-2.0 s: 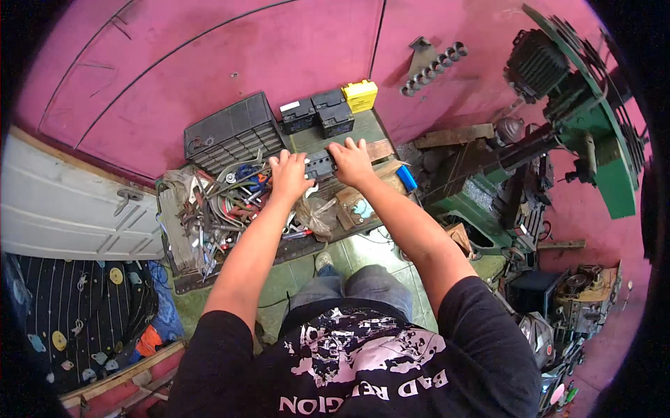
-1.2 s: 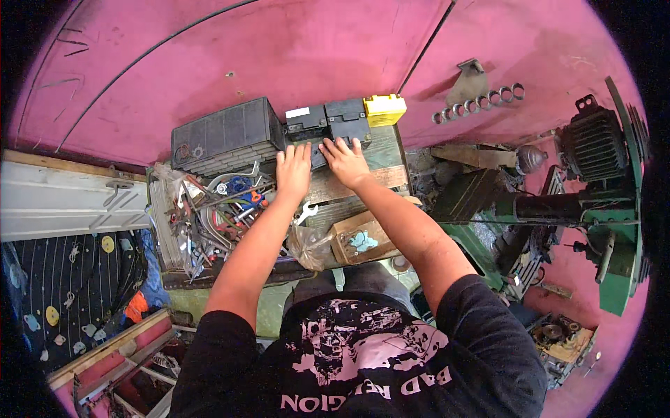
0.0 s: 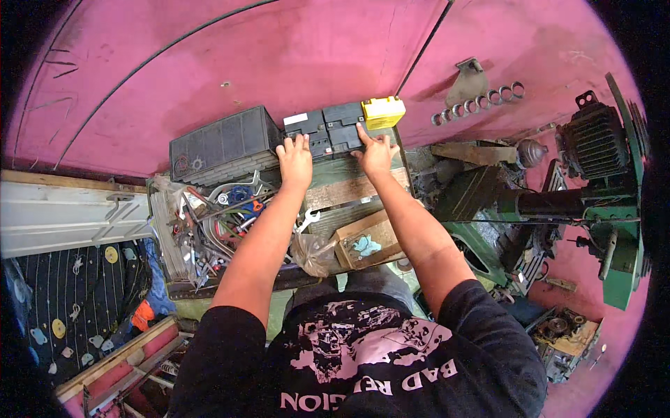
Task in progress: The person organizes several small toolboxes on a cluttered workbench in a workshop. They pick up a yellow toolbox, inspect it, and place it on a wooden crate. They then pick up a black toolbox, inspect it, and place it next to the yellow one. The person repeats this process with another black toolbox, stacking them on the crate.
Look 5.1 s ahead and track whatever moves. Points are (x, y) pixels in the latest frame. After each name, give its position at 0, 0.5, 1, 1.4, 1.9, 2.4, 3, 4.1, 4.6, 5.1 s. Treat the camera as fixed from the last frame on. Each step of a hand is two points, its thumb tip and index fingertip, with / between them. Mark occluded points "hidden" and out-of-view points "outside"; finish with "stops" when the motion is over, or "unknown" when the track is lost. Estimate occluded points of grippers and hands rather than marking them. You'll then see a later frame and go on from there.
small dark grey battery: hidden hidden (251, 389) (251, 389) (251, 389) (251, 389) (250, 388) (239, 395) (319, 390) (348, 357)
left hand: (303, 151)/(304, 135) (309, 237)/(308, 217) (286, 344)/(280, 342) (336, 374)/(334, 372) (355, 390)/(355, 387) (333, 408)/(331, 408) (264, 390)/(249, 394) (250, 397)/(233, 398) (324, 396)/(308, 388) (346, 367)/(337, 355)
right hand: (353, 157)/(356, 124) (343, 250)/(334, 235) (361, 292)/(354, 284) (401, 296)/(397, 290) (348, 300)/(343, 291) (284, 368)/(280, 363) (257, 383)/(242, 383) (244, 391)/(231, 394) (333, 388)/(318, 381) (364, 358)/(352, 346)

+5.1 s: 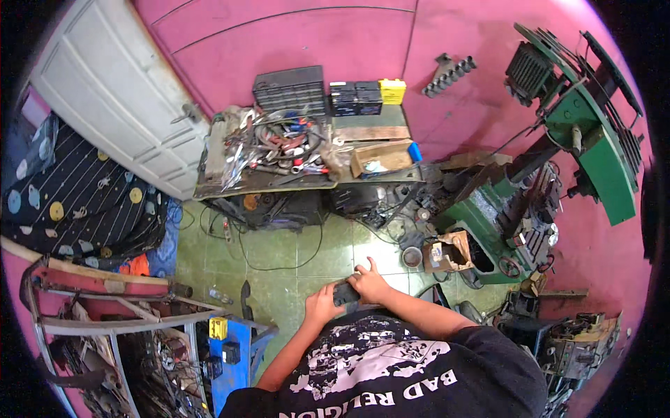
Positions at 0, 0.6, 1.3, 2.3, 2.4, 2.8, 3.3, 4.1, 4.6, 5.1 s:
small dark grey battery: (345, 293) (362, 176) (358, 129) (359, 115) stops
left hand: (342, 306)/(335, 284) (352, 193)/(350, 165) (352, 142)/(348, 123) (348, 129)/(350, 112) (348, 129)/(350, 112) (353, 128)/(355, 114) (284, 282)/(279, 283) (314, 366)/(312, 366) (302, 398)/(301, 399) (234, 381)/(207, 381)
right hand: (362, 302)/(352, 281) (373, 196)/(368, 166) (369, 143)/(364, 124) (368, 122)/(361, 112) (368, 122)/(361, 112) (370, 125)/(363, 119) (415, 251)/(416, 248) (399, 269)/(397, 264) (316, 295)/(311, 288) (221, 358)/(206, 357)

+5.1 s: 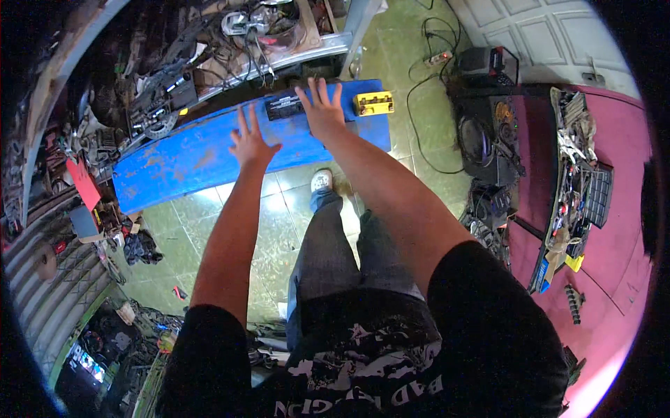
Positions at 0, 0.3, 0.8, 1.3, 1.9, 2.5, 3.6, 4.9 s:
long black battery with printed label: (285, 106) (286, 112) (295, 204) (443, 247) (514, 289) (562, 282) (568, 266) (572, 260)
left hand: (279, 148)/(252, 105) (278, 129)/(272, 102) (288, 221)/(277, 200) (422, 247)/(443, 234) (503, 278)/(519, 281) (555, 270)/(565, 273) (562, 256)/(571, 255) (564, 249)/(575, 248)
right hand: (312, 116)/(301, 89) (298, 103)/(296, 95) (312, 200)/(306, 191) (438, 257)/(449, 243) (495, 291)/(511, 291) (548, 285)/(560, 284) (557, 269)/(564, 266) (563, 261)/(573, 257)

